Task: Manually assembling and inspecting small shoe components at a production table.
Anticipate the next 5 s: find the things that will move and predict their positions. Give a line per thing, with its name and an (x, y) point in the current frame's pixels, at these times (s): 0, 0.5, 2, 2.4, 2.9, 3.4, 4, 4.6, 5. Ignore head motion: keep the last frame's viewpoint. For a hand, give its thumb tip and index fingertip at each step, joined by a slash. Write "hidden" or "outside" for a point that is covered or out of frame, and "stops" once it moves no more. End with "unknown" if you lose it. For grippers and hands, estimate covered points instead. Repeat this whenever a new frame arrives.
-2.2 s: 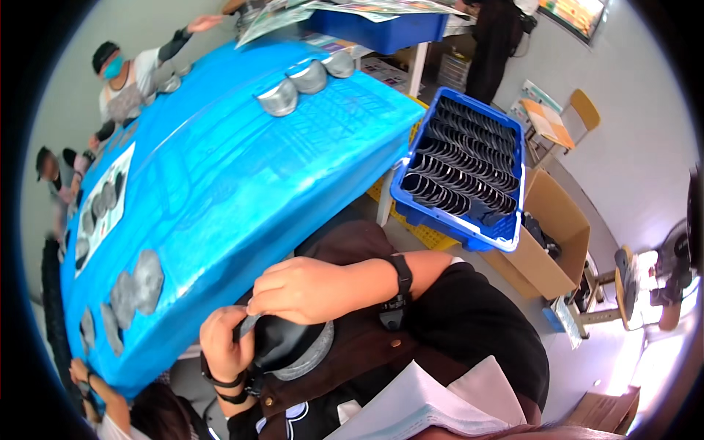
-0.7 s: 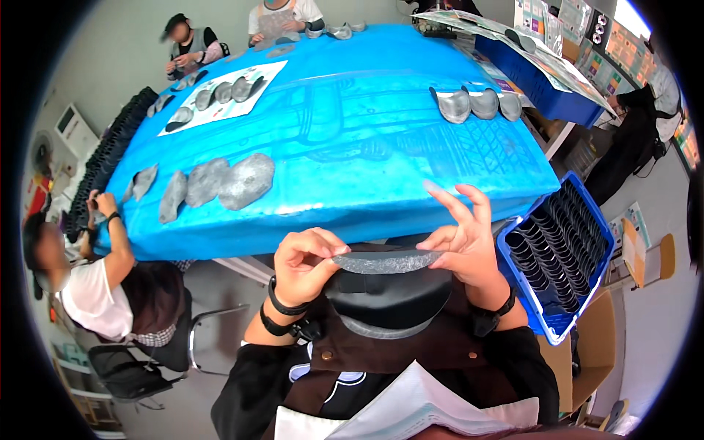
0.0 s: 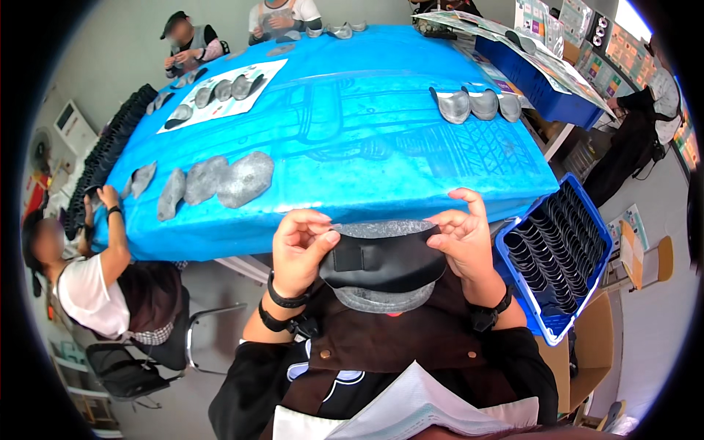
black shoe heel piece with gray edges: (383, 264) (376, 262) (387, 286) (382, 296) (384, 299) (385, 310) (382, 299) (394, 280) (410, 261)
left hand: (333, 237)/(321, 218) (335, 232)/(317, 213) (354, 255)/(345, 248) (356, 263)/(364, 242) (363, 270)/(375, 250) (369, 283)/(381, 266) (350, 268)/(360, 258) (346, 254)/(339, 245) (358, 241)/(351, 223)
right hand: (429, 235)/(450, 195) (416, 227)/(433, 190) (419, 249)/(413, 239) (408, 266)/(393, 242) (406, 269)/(389, 245) (401, 276)/(389, 264) (417, 265)/(405, 258) (436, 239)/(438, 236) (450, 233)/(457, 221)

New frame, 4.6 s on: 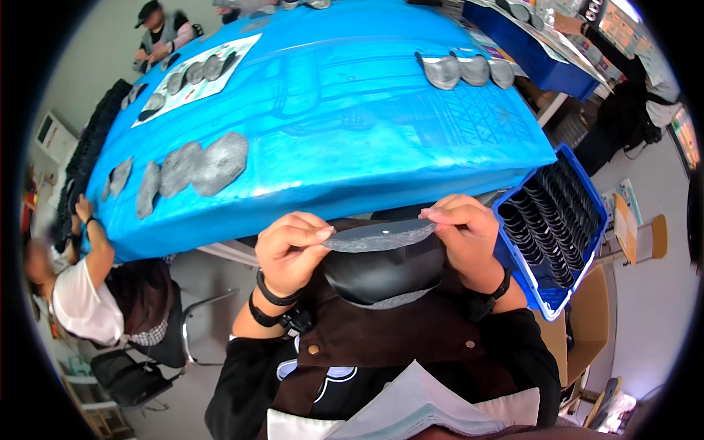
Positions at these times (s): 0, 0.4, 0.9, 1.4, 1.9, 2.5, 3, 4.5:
black shoe heel piece with gray edges: (383, 265) (399, 241) (414, 239) (559, 269) (555, 273) (538, 269) stops
left hand: (328, 238)/(319, 229) (342, 221)/(333, 202) (366, 224)/(350, 223) (314, 185)/(311, 187) (318, 190)/(316, 184) (325, 192)/(323, 186) unknown
right hand: (427, 217)/(429, 213) (441, 209)/(449, 196) (448, 224)/(442, 210) (569, 268)/(572, 263) (564, 272)/(570, 267) (539, 268)/(546, 263) (536, 264)/(539, 262) (539, 266)/(536, 269)

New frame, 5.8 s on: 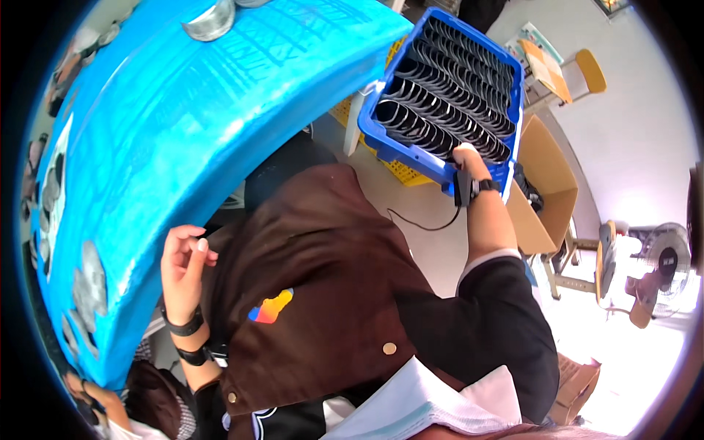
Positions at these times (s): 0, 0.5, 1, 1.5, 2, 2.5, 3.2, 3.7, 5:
flat gray fabric piece with black back: (93, 277) (93, 277) (93, 277) (93, 277) (93, 277) (93, 277) (93, 277) (107, 256) (142, 178)
wide flat gray fabric piece: (81, 299) (81, 299) (81, 299) (81, 299) (81, 299) (81, 299) (81, 299) (92, 285) (94, 270)
right hand: (452, 158)/(451, 161) (460, 147)/(457, 153) (458, 141)/(452, 144) (471, 131)/(464, 142) (451, 90)/(446, 72) (181, 160)/(145, 179) (156, 208)/(132, 211) (127, 254)/(123, 252) (192, 120)/(166, 113)

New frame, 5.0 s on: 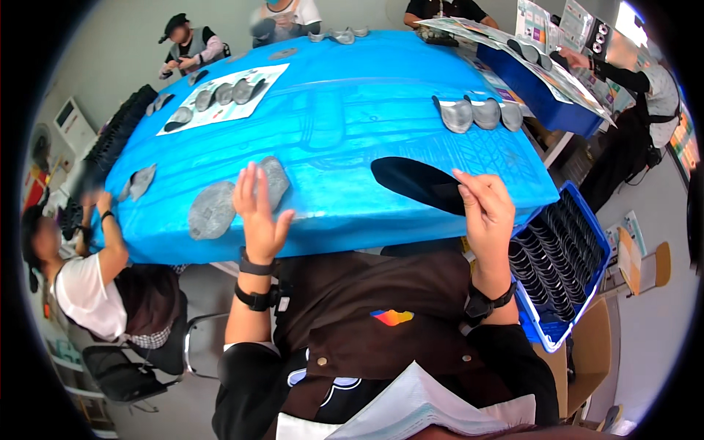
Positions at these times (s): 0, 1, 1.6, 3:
flat gray fabric piece with black back: (424, 185) (420, 204) (371, 197) (364, 234)
left hand: (293, 202)/(259, 166) (398, 231)/(408, 225) (362, 203)/(342, 175) (333, 230)/(335, 223)
right hand: (462, 183)/(458, 169) (445, 188)/(453, 156) (391, 226)/(390, 206) (419, 252)/(434, 188)

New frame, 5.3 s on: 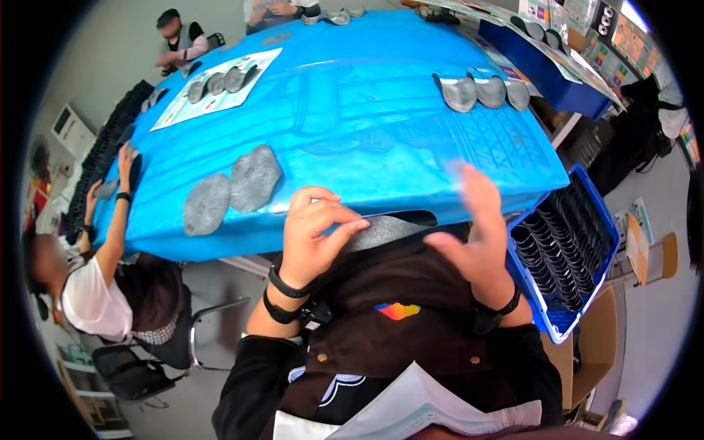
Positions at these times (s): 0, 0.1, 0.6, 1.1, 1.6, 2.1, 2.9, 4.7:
flat gray fabric piece with black back: (385, 230) (393, 232) (460, 198) (538, 184) (500, 175) (413, 156) (371, 171) hidden
curved gray shoe heel piece with white tab: (456, 92) (456, 92) (456, 92) (424, 95) (405, 117) (377, 170) stops
left hand: (359, 219)/(355, 218) (376, 222)/(372, 220) (445, 173)/(459, 175) (411, 71)/(406, 73) (388, 89)/(391, 94) (335, 134)/(338, 109) (348, 213)/(309, 129) unknown
right hand: (441, 220)/(448, 181) (415, 231)/(419, 199) (478, 210)/(480, 201) (555, 212)/(563, 206) (528, 199)/(533, 193) (459, 154)/(463, 156) (405, 155)/(411, 151) unknown

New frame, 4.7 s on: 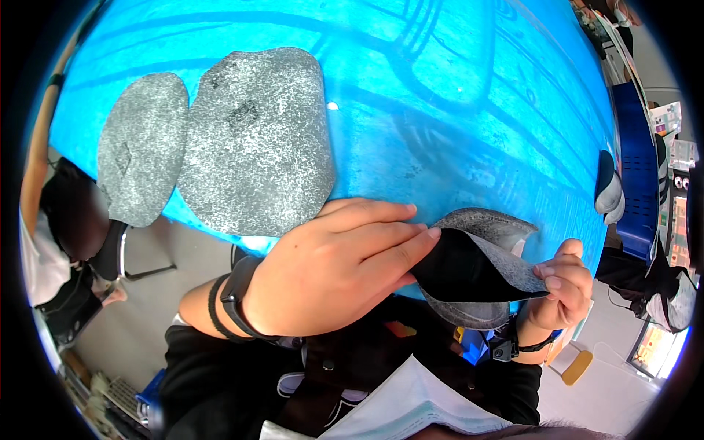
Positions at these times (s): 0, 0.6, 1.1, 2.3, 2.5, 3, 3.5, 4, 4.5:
flat gray fabric piece with black back: hidden (472, 266) (474, 261) (490, 264) (486, 266) (483, 266) (481, 266) (483, 260) (488, 267)

